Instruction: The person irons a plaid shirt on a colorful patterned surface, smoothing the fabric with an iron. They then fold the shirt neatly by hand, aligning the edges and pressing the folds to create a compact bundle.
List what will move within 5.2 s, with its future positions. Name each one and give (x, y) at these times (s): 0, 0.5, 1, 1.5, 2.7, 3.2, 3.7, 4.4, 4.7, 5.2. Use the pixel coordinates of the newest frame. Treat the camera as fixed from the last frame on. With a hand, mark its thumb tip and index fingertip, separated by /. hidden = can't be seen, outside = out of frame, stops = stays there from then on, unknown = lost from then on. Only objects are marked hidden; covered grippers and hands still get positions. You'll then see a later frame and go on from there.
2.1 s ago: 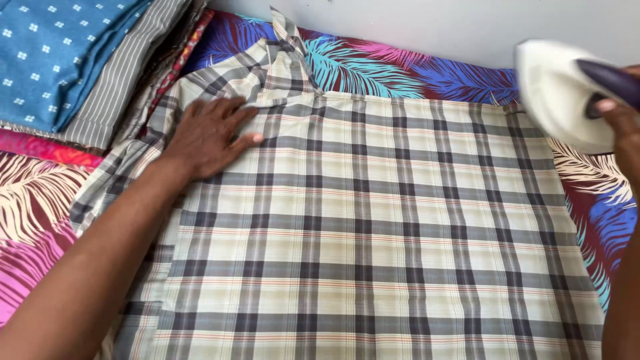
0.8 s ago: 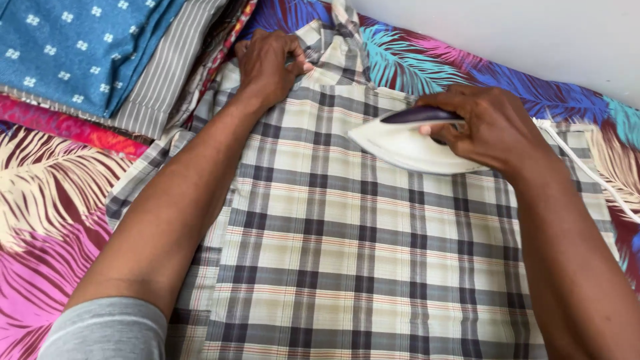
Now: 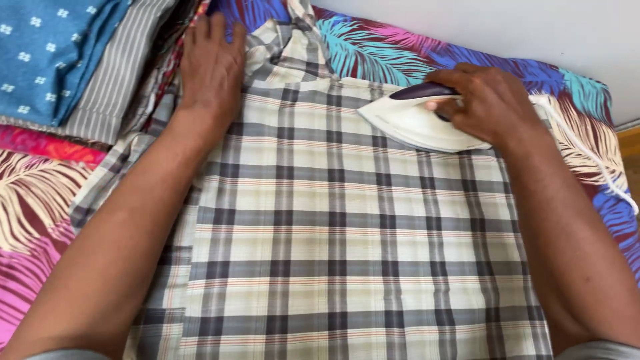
white and purple iron: (430, 118) (558, 132) (423, 169) (363, 183) (332, 251) (466, 259) (578, 266) (335, 322) (402, 333) (573, 315)
grey and cream plaid shirt: (345, 220) (357, 246) stops
left hand: (236, 68)/(239, 32) (317, 151)/(311, 99) (244, 233)/(226, 160) (239, 240)/(221, 166) (263, 318)/(222, 212) (266, 310)/(252, 281) outside/(280, 274) outside/(240, 292) outside/(246, 280) outside/(316, 322)
right hand: (434, 102)/(427, 74) (569, 111)/(578, 92) (435, 158)/(422, 131) (371, 174)/(360, 150) (330, 247)/(317, 214) (480, 251)/(459, 213) (597, 256)/(590, 224) (345, 322)/(319, 277) (421, 330)/(395, 293) (600, 321)/(580, 283)

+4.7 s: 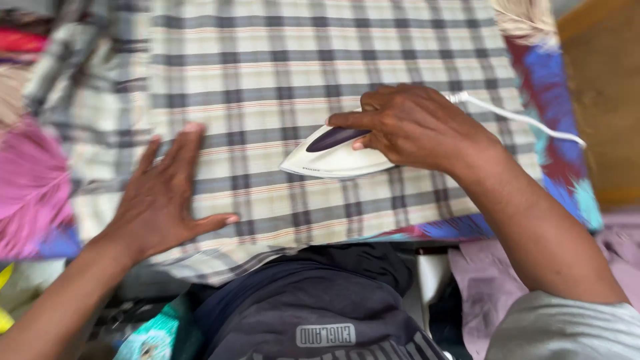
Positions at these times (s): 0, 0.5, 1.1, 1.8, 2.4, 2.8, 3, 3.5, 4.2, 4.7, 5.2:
white and purple iron: (342, 151) (496, 134) (443, 146) (311, 199) (488, 176) (458, 166) (371, 156) (230, 143) (231, 173) (226, 189) (229, 104)
grey and cream plaid shirt: (305, 105) (305, 105) (305, 105) (305, 105) (305, 105) (305, 105) (305, 105) (305, 134) (278, 110) (279, 110) (293, 122)
left hand: (235, 223)/(199, 130) (266, 229)/(266, 153) (269, 231)/(252, 147) (198, 199)/(202, 131) (249, 226)/(245, 154) (126, 156)/(53, 150) (132, 189)/(65, 195) (107, 218)/(61, 240) (111, 219)/(75, 230) (114, 217)/(76, 229) (103, 222)/(74, 230)
right hand: (356, 144)/(331, 118) (516, 130)/(499, 103) (469, 140)/(444, 117) (328, 203)/(304, 178) (509, 178)/(493, 152) (479, 152)/(466, 130) (395, 154)/(372, 122) (232, 121)/(200, 90) (232, 158)/(210, 143) (252, 177)/(209, 157) (235, 81)/(210, 58)

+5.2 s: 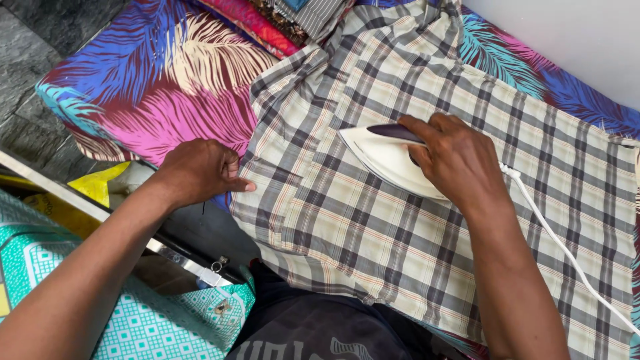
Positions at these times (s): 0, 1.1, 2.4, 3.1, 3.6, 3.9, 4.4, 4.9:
white and purple iron: (395, 160) (410, 107) (294, 214) (446, 231) (469, 138) (441, 90) (537, 137) (629, 181)
grey and cream plaid shirt: (425, 195) (423, 180) (416, 175) (433, 186) stops
left hand: (248, 190)/(226, 185) (259, 160)/(225, 169) (239, 201)/(244, 127) (326, 185)/(326, 126) (360, 33)/outside (362, 24)/outside (477, 66)/(486, 35) (476, 68)/(479, 18)
right hand: (412, 148)/(404, 122) (414, 88)/(414, 61) (327, 210)/(308, 179) (456, 232)/(447, 202) (465, 125)/(466, 100) (434, 86)/(441, 57) (547, 131)/(554, 106) outside

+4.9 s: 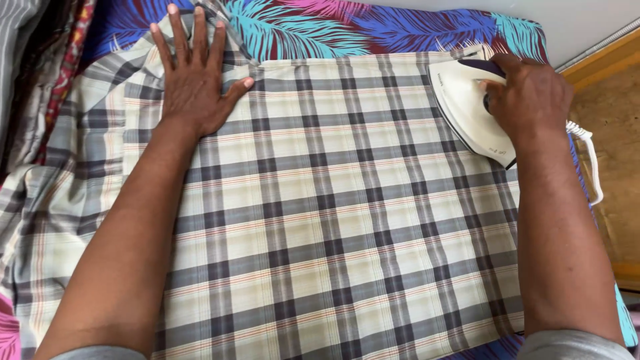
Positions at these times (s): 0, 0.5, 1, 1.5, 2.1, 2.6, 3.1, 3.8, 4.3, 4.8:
white and purple iron: (475, 108) (530, 87) (571, 18) (564, 24) (557, 101) (557, 101) hidden hidden hidden hidden
grey and cream plaid shirt: (295, 210) (295, 210) (295, 210) (295, 210) (295, 210) (295, 210) (295, 210) (322, 222) (309, 211) (307, 171)
left hand: (255, 78)/(222, 17) (255, 75)/(224, 14) (263, 73)/(224, 16) (259, 75)/(229, 16) (294, 231)/(302, 176) (284, 345)/(285, 276) outside/(286, 329) outside outside (228, 240)/(229, 241)
right hand: (489, 86)/(496, 66) (548, 59)/(568, 49) (613, 9)/(632, 1) (566, 38)/(593, 35) (367, 300)/(358, 256) (378, 322)/(377, 266) (468, 327)/(471, 287) outside (451, 323)/(415, 316) (494, 203)/(496, 192)

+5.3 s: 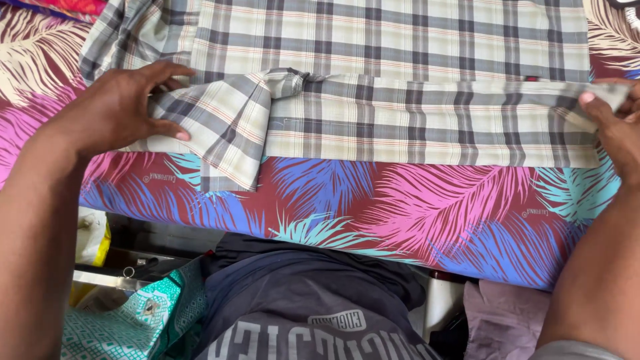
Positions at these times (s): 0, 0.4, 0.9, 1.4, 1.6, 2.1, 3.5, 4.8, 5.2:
grey and cream plaid shirt: (360, 70) (343, 76) (352, 65) (341, 73) (340, 73) (336, 72) (330, 65) (330, 61) (340, 61)
left hand: (184, 143)/(192, 79) (132, 112)/(146, 101) (142, 87)/(131, 89) (160, 90)/(126, 60) (158, 118)/(109, 38) (213, 115)/(180, 65) (194, 109)/(177, 82) (182, 136)/(162, 128) (247, 120)/(235, 64)
right hand: (580, 100)/(598, 85) (582, 107)/(608, 79) (305, 132)/(262, 128) (193, 34)/(192, 17) (192, 14)/outside (229, 77)/(231, 66) (273, 8)/(271, 10) (276, 111)/(284, 113) (306, 100)/(276, 84)

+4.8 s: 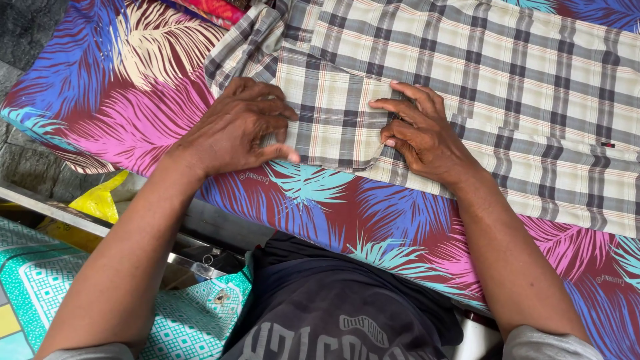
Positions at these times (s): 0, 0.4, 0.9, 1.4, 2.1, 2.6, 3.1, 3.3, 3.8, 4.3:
grey and cream plaid shirt: (435, 100) (444, 99) (452, 95) (452, 96) (462, 104) (458, 125) (448, 184) (447, 193) (443, 196) (437, 195)
left hand: (300, 151)/(277, 139) (352, 144)/(348, 89) (361, 128)/(351, 76) (363, 145)/(348, 74) (326, 145)/(326, 140) (278, 134)/(327, 121) (258, 195)/(312, 182) (259, 202)/(312, 191) (250, 207)/(314, 203) (413, 240)/(424, 189)
right hand: (381, 139)/(385, 142) (410, 134)/(387, 115) (404, 100)/(388, 80) (415, 100)/(393, 89) (590, 222)/(573, 192) (636, 238)/(629, 200) (619, 328)/(604, 293) (615, 341)/(602, 304) (614, 350)/(601, 301) (438, 264)/(473, 217)

